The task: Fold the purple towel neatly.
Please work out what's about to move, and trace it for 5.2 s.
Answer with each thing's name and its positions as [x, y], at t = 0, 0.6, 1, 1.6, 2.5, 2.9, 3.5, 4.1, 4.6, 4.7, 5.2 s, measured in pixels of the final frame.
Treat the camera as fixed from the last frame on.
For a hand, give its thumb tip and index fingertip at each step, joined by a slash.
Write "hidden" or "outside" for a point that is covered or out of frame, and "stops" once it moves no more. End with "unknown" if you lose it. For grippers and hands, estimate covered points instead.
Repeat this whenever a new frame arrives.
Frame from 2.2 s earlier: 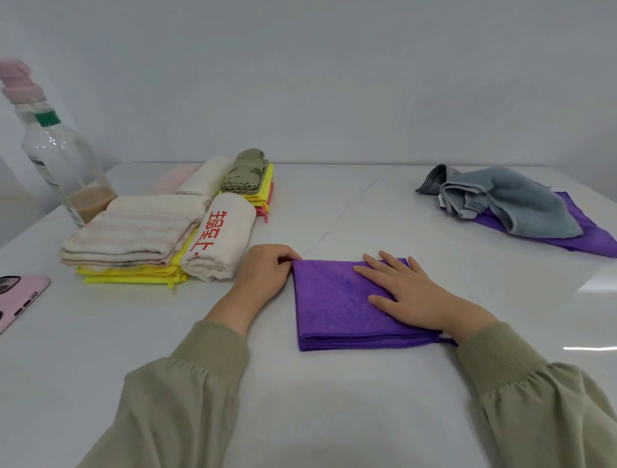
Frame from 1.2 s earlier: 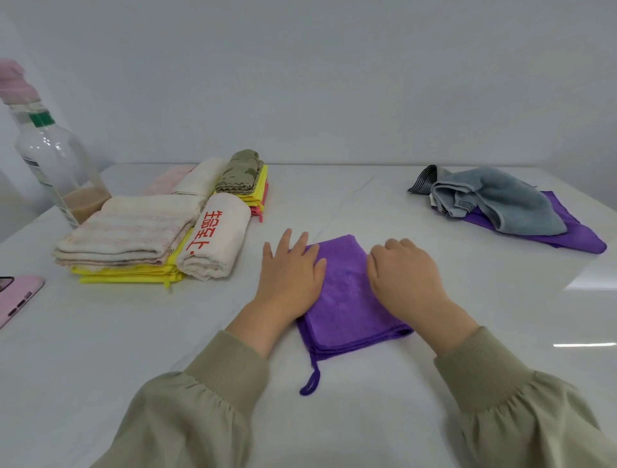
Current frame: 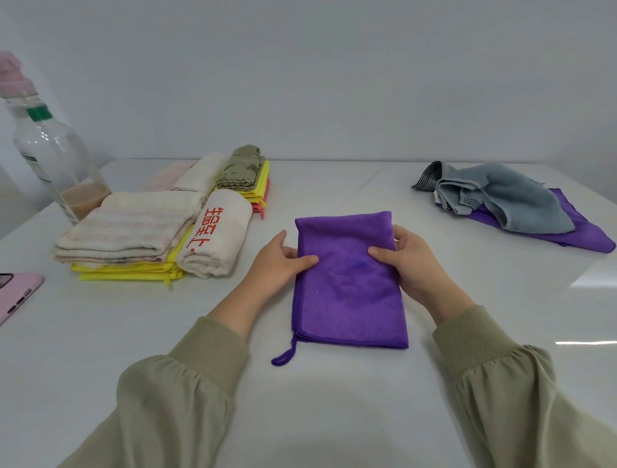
purple towel with hanging loop: [349, 280] [343, 278] [340, 273] [339, 277] [343, 280] [342, 282] [345, 284] [346, 286] [339, 288] [341, 288] [330, 284]
left hand: [319, 253]/[285, 228] [302, 249]/[308, 249] [290, 228]/[305, 245] [305, 276]/[315, 252] [302, 288]/[312, 284] [308, 296]/[312, 295] [332, 266]/[328, 274] [338, 282]/[332, 247] [330, 283]/[340, 247] [328, 281]/[341, 249] [350, 294]/[362, 256]
right hand: [366, 252]/[365, 235] [381, 252]/[368, 245] [385, 235]/[375, 246] [375, 279]/[357, 257] [392, 299]/[378, 291] [389, 300]/[376, 296] [375, 294]/[384, 308] [369, 272]/[356, 257] [366, 282]/[360, 275] [367, 280]/[358, 273] [377, 274]/[372, 275]

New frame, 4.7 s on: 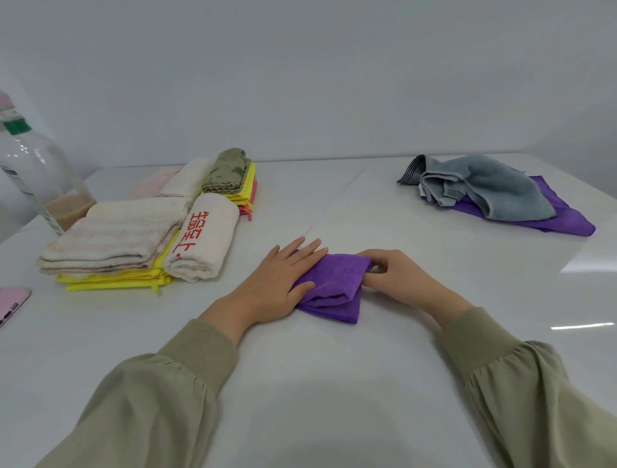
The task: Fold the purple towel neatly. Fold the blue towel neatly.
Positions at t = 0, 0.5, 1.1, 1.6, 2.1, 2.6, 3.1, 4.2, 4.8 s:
purple towel with hanging loop: [328, 285] [320, 282] [320, 281] [320, 280] [318, 277] [280, 237] [103, 195] [37, 228] [120, 224]
left hand: [315, 278]/[326, 246] [337, 290]/[347, 252] [339, 281]/[349, 271] [302, 275]/[281, 236] [297, 274]/[290, 250] [267, 227]/[264, 211] [99, 184]/[92, 174] [153, 214]/[160, 188] [347, 243]/[340, 218]
right hand: [353, 276]/[344, 269] [364, 269]/[359, 271] [382, 244]/[369, 237] [345, 275]/[365, 259] [353, 278]/[357, 257] [323, 233]/[313, 236] [167, 204]/[167, 199] [191, 196]/[197, 188] [395, 238]/[396, 225]

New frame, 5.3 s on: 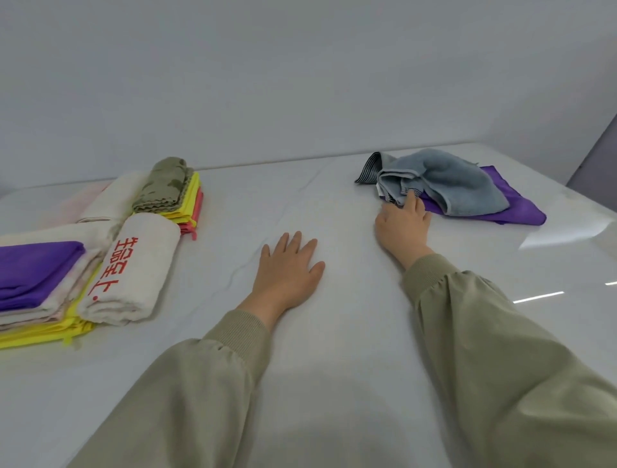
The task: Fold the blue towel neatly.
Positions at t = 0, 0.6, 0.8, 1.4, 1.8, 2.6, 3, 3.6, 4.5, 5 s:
blue-gray towel: [439, 181] [413, 194] [384, 235] [385, 237] [303, 202] [105, 130] [235, 107] [236, 110] [254, 126] [273, 235]
left hand: [319, 258]/[311, 234] [262, 229]/[256, 210] [267, 231]/[262, 213] [273, 259]/[288, 244] [271, 150]/[268, 100] outside outside outside outside [158, 54]/[159, 53]
right hand: [384, 214]/[386, 209] [339, 174]/[325, 166] [349, 208]/[351, 202] [324, 255]/[312, 257] [318, 91]/[312, 78] outside outside outside outside [345, 36]/[330, 47]

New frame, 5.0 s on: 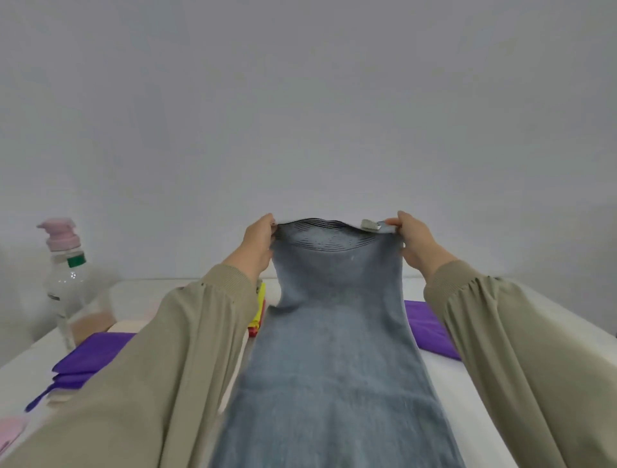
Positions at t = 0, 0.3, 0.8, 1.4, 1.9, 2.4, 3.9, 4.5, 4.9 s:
blue-gray towel: [337, 357] [346, 398] [342, 380] [347, 375] [352, 389] [341, 362] [344, 377] stops
right hand: [395, 215]/[384, 221] [398, 301]/[392, 305] [384, 364]/[385, 350] [431, 391]/[413, 384] [451, 407]/[432, 407] [422, 373]/[410, 361] [403, 403]/[394, 400] [401, 438]/[384, 441] [393, 443]/[381, 445]

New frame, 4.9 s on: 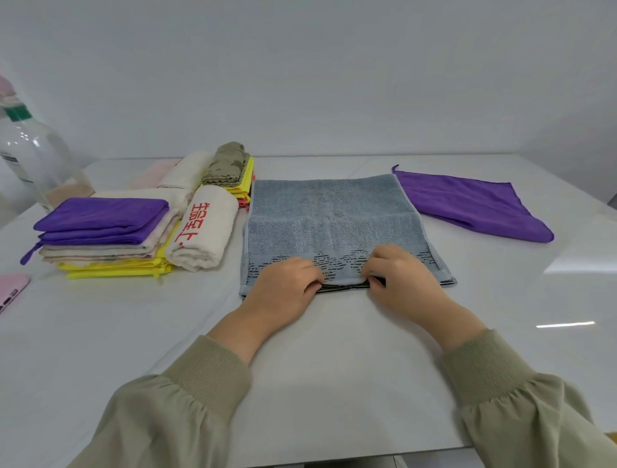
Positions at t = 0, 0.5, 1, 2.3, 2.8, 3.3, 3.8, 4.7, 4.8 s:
blue-gray towel: [335, 232] [336, 232] [326, 229] [328, 230] [327, 232] [327, 236] [343, 164] [362, 69] [381, 29]
left hand: [320, 281]/[319, 286] [316, 283]/[316, 292] [355, 271]/[352, 255] [342, 290]/[342, 258] [347, 287]/[349, 269] [358, 289]/[350, 276] [304, 128]/[303, 129] outside outside
right hand: [378, 282]/[367, 283] [379, 285]/[370, 288] [401, 256]/[380, 249] [408, 268]/[394, 253] [399, 281]/[386, 268] [398, 268]/[388, 264] [420, 91]/[400, 85] outside outside

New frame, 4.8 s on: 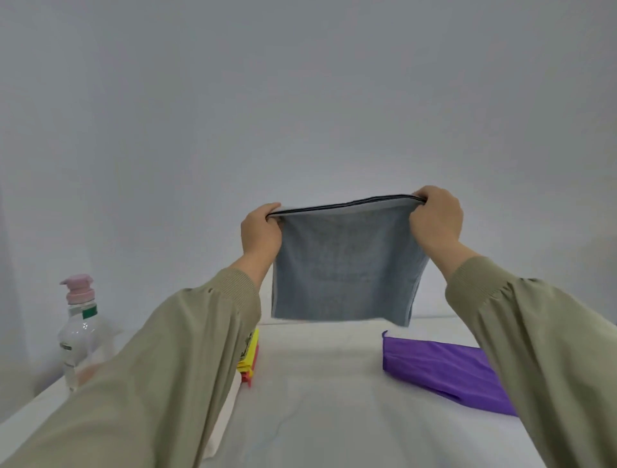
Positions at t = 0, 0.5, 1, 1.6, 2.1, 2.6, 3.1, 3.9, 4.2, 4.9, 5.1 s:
blue-gray towel: [345, 262] [341, 396] [345, 453] outside outside [356, 451] [346, 393] [341, 433] [342, 442] [338, 438] [339, 437]
second purple towel: [446, 371] [446, 371] [457, 421] [470, 425] [429, 434] stops
left hand: [266, 222]/[280, 208] [265, 418]/[278, 401] [305, 437]/[291, 406] [297, 408]/[295, 411] [267, 394]/[262, 389] [267, 353]/[265, 360] [258, 331]/[265, 331] [246, 437]/[267, 418] outside/[281, 467] outside/[291, 458] [275, 446]/[272, 403]
right hand: [429, 209]/[414, 197] [370, 440]/[361, 446] [334, 427]/[330, 433] [377, 418]/[390, 436] [404, 379]/[410, 381] [401, 345]/[399, 350] [390, 320]/[385, 321] [438, 428]/[417, 416] [445, 443]/[431, 447] [438, 435]/[419, 420] [435, 439]/[423, 421]

